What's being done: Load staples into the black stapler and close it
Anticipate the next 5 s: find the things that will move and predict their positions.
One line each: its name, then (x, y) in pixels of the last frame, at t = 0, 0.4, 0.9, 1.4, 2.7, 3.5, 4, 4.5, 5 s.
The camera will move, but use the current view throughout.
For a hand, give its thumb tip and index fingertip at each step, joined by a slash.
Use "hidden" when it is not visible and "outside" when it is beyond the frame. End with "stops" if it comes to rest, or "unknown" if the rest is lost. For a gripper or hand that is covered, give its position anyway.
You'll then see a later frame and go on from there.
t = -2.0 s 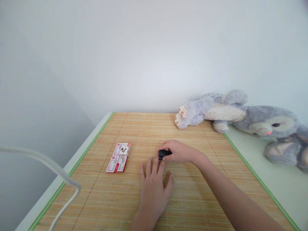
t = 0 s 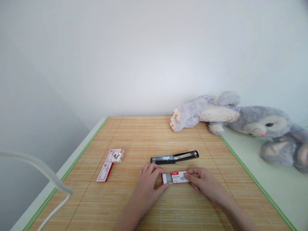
black stapler: (174, 158) (174, 158) (174, 158) (174, 158) (174, 158) (178, 165) (178, 164) (179, 165) (168, 165)
red and white staple box with staples picture: (176, 178) (172, 177) (173, 177) (167, 178) (176, 179) stops
left hand: (167, 185)/(168, 176) (166, 185)/(166, 175) (166, 185)/(165, 177) (166, 185)/(165, 178) (163, 178)/(162, 172) (163, 174)/(162, 165) stops
right hand: (183, 173)/(189, 184) (176, 176)/(175, 178) (179, 177)/(178, 179) (172, 178)/(172, 181) (177, 184)/(173, 173) (168, 168)/(167, 167) (170, 168)/(172, 170) (197, 164)/(191, 150) (169, 166)/(168, 161)

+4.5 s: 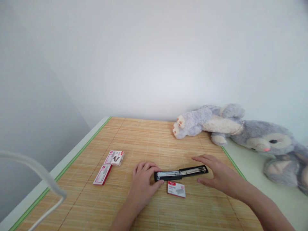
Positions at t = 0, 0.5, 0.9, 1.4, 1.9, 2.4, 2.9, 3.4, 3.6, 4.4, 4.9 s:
black stapler: (180, 174) (169, 173) (168, 172) (185, 167) (176, 170) stops
red and white staple box with staples picture: (177, 189) (177, 189) (177, 189) (172, 183) (168, 177) (168, 177) (168, 177) hidden hidden hidden hidden
red and white staple box: (102, 175) (102, 175) (102, 175) (102, 175) (102, 175) (104, 175) (158, 172) (168, 178) (168, 177) (168, 176) hidden
red and white staple box: (109, 157) (109, 157) (109, 157) (109, 157) (109, 157) (109, 157) (109, 157) (109, 157) (109, 157) (101, 160) (169, 177)
left hand: (162, 181)/(162, 173) (162, 182)/(162, 173) (161, 181)/(161, 168) (177, 204)/(197, 195) (164, 188)/(168, 163) (112, 173)/(104, 165) (161, 179)/(156, 165) (169, 197)/(168, 162) (171, 191)/(175, 161) (105, 167)/(106, 151) (164, 190)/(174, 167)
right hand: (199, 176)/(193, 160) (171, 175)/(170, 169) (167, 177)/(164, 171) (186, 164)/(182, 161) (177, 167)/(178, 174) (182, 166)/(178, 168) (182, 166)/(178, 167) (180, 167)/(177, 168) (180, 169)/(177, 169) (181, 168)/(178, 166) (182, 168)/(177, 166)

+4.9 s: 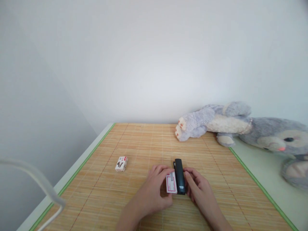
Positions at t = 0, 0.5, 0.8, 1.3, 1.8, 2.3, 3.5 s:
black stapler: (180, 176) (180, 176) (180, 176) (180, 176) (180, 176) (180, 177) (228, 178)
red and white staple box: (171, 182) (172, 181) (172, 181) (172, 181) (172, 181) (173, 181) (222, 183)
small white box with binder clip picture: (121, 164) (121, 164) (126, 164) (164, 164) (170, 165) (171, 165) (212, 166)
left hand: (168, 196)/(177, 172) (142, 162)/(142, 154) (125, 159)/(126, 158) (163, 159)/(164, 159) (166, 160)/(168, 159) (172, 172)/(166, 162) (217, 196)/(211, 166)

